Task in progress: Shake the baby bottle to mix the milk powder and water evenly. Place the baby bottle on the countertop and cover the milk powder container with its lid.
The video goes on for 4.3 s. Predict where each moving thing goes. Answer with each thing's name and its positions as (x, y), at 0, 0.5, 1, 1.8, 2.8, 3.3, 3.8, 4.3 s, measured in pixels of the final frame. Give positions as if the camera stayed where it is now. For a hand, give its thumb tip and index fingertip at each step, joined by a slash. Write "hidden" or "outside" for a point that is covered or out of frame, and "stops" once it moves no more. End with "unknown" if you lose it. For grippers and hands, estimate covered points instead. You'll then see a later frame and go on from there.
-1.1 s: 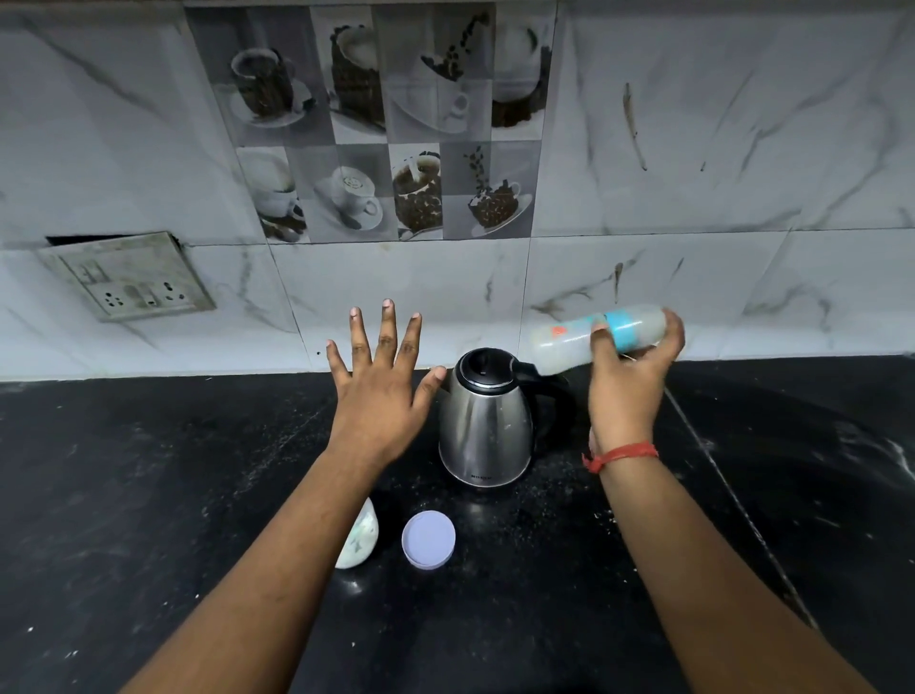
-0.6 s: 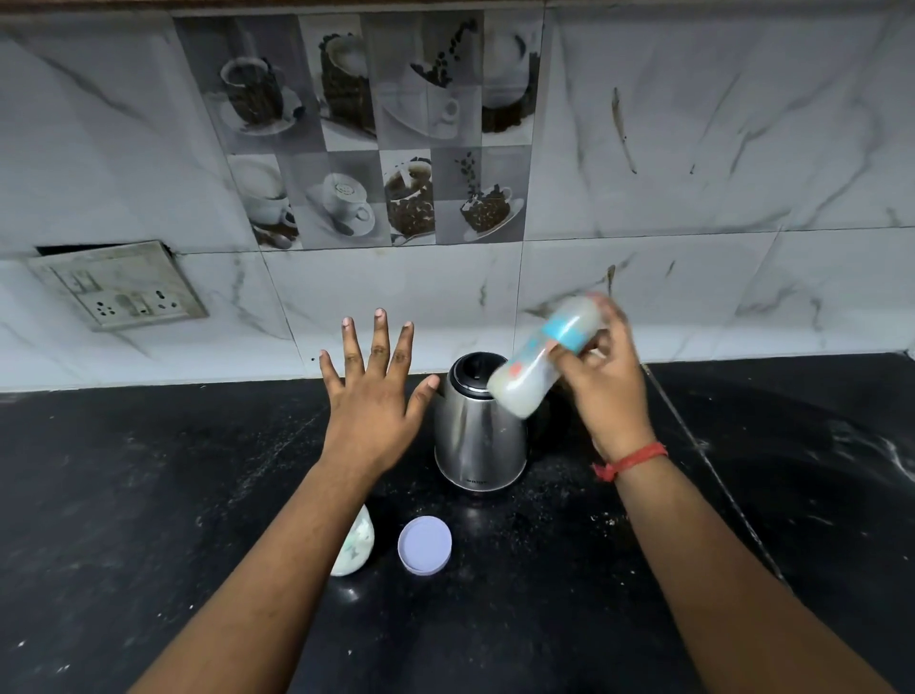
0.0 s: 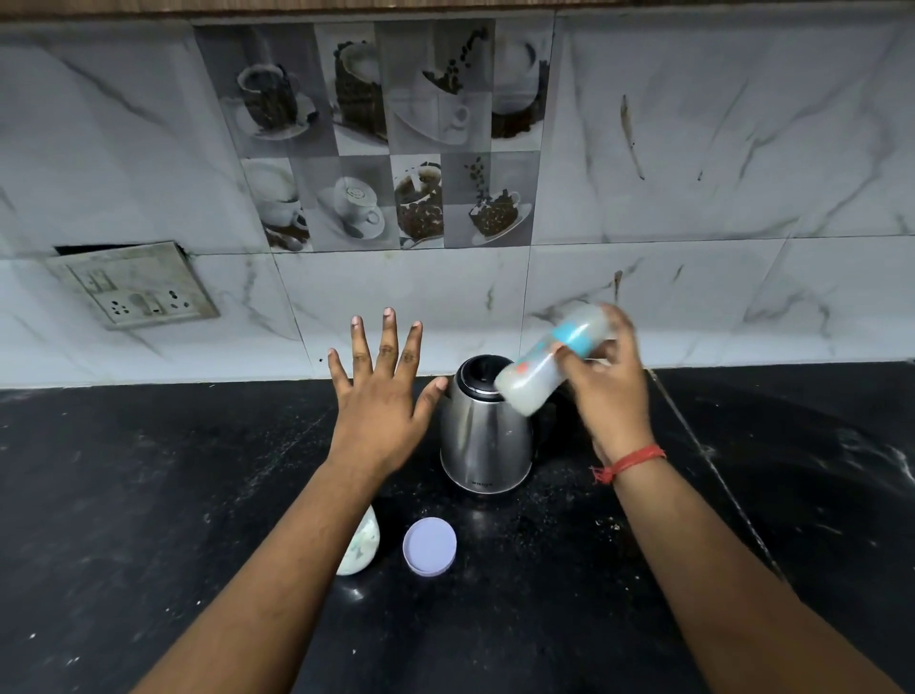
baby bottle with blue collar: (552, 359) (518, 392) (563, 358) (562, 362) (526, 469) (529, 509) (522, 521) (522, 521)
round lavender lid: (430, 547) (430, 547) (430, 547) (430, 547) (430, 547) (430, 547) (430, 547) (405, 543)
left hand: (440, 377)/(414, 322) (445, 376)/(419, 318) (436, 374)/(410, 319) (435, 375)/(408, 323) (465, 477)/(445, 424) (481, 522)/(464, 464) (450, 493)/(431, 437) (355, 517)/(288, 454)
right hand: (559, 346)/(599, 304) (525, 376)/(555, 322) (556, 350)/(601, 308) (569, 351)/(600, 310) (523, 462)/(546, 405) (526, 522)/(531, 473) (503, 486)/(515, 442) (403, 570)/(411, 499)

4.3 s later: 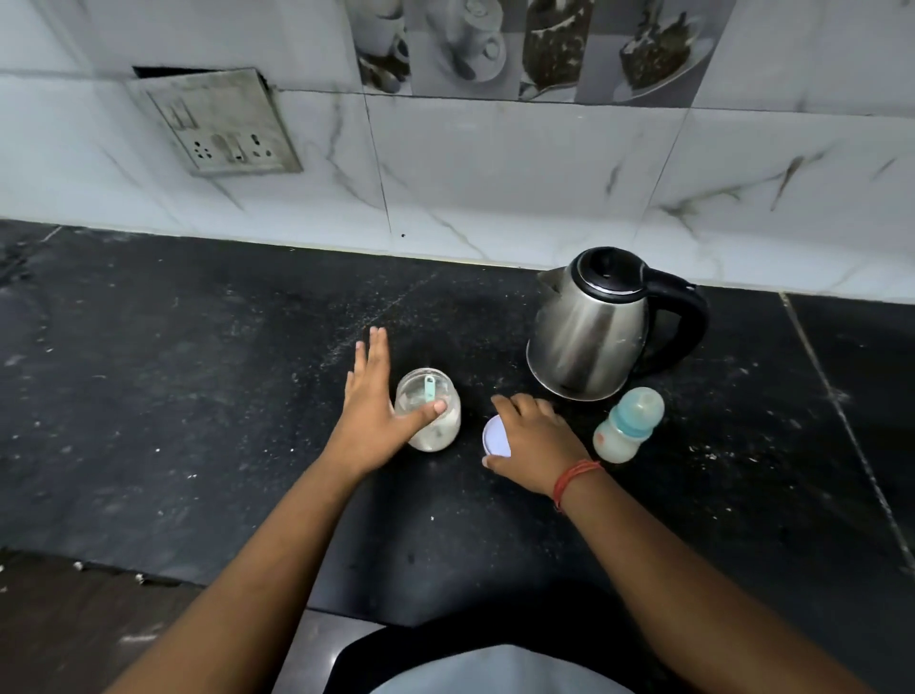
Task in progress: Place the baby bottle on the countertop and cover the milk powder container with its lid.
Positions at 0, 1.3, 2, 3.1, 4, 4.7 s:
clear milk powder jar: (427, 409) (456, 387) (518, 413) (542, 486) (533, 492) (501, 427)
round lavender lid: (499, 436) (505, 337) (550, 392) (578, 467) (552, 448) (501, 400)
left hand: (448, 403)/(380, 329) (480, 425)/(439, 354) (532, 438)/(507, 350) (542, 490)/(512, 385) (549, 480)/(523, 407) (516, 440)/(475, 369)
right hand: (483, 459)/(496, 394) (489, 352)/(522, 340) (525, 413)/(509, 337) (553, 457)/(547, 379) (509, 412)/(540, 386) (520, 435)/(515, 378)

